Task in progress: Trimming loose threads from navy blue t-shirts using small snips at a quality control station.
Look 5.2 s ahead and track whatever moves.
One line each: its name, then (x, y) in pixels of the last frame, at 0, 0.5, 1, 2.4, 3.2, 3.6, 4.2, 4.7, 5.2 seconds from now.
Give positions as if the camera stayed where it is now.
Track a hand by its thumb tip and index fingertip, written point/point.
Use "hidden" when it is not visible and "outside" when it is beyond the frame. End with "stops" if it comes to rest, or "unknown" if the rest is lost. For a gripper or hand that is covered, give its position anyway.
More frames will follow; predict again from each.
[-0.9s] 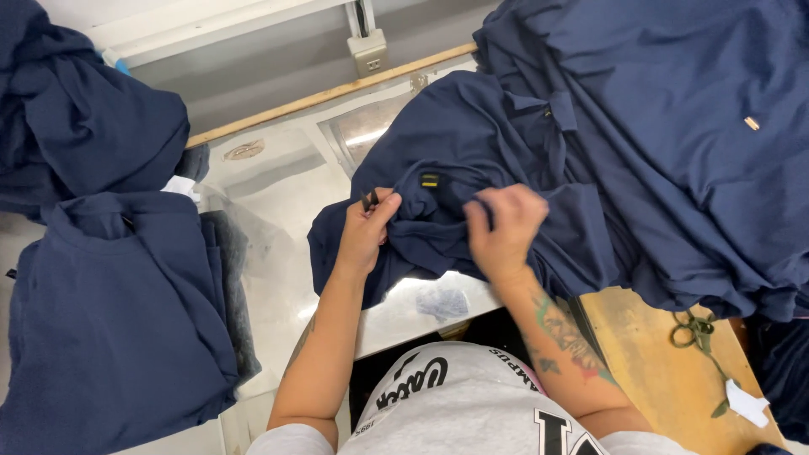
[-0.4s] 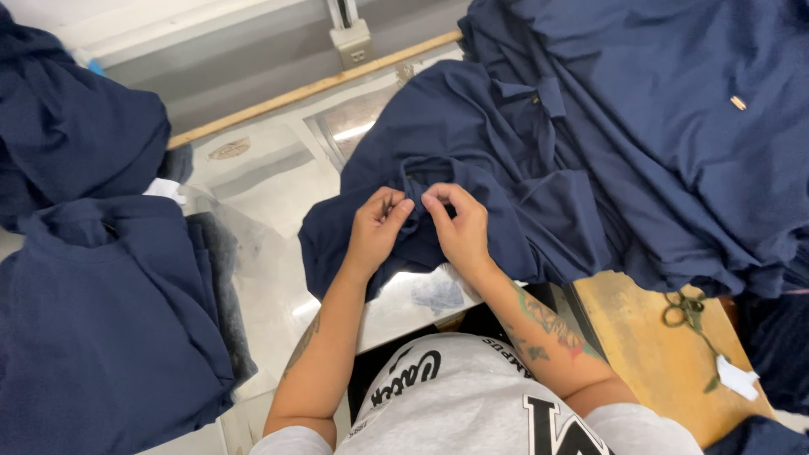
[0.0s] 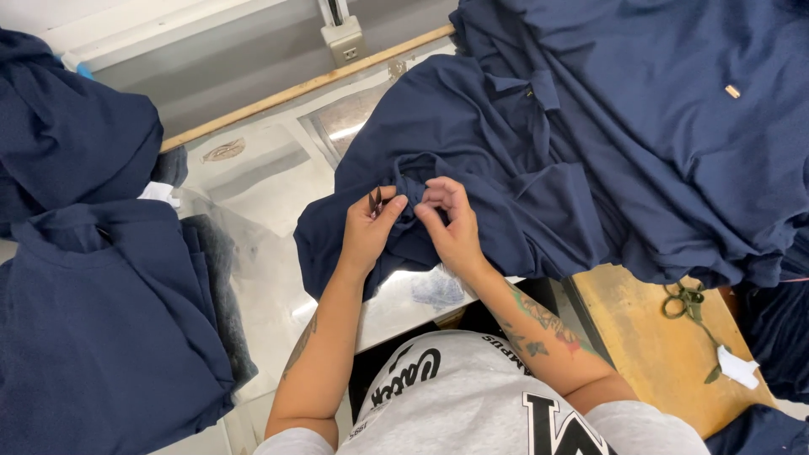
small black thread snips: (375, 203) (378, 203) (396, 200) (407, 214) (417, 220) (416, 220) (418, 218) (388, 207) (337, 194)
left hand: (401, 199)/(403, 196) (405, 201)/(403, 194) (403, 204)/(399, 176) (410, 222)/(407, 208) (414, 226)/(414, 214) (418, 229)/(413, 222) (416, 226)/(413, 218) (405, 216)/(398, 199) (360, 188)/(364, 193)
right hand: (422, 204)/(431, 184) (424, 203)/(425, 204) (418, 208)/(432, 190) (437, 201)/(431, 199) (434, 208)/(432, 207) (429, 208)/(426, 207) (438, 200)/(435, 201) (457, 203)/(469, 184) (484, 176)/(505, 150)

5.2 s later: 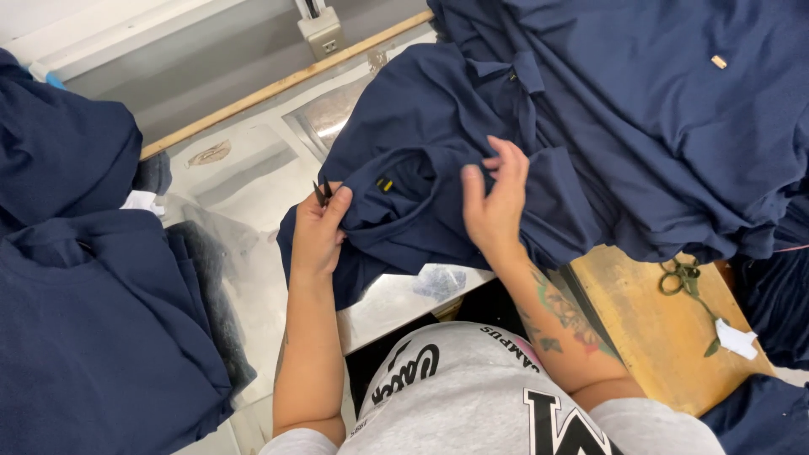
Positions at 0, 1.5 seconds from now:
small black thread snips: (324, 196) (288, 186)
left hand: (346, 189)/(351, 193) (307, 174)/(315, 190)
right hand: (472, 169)/(492, 141) (461, 179)/(440, 184)

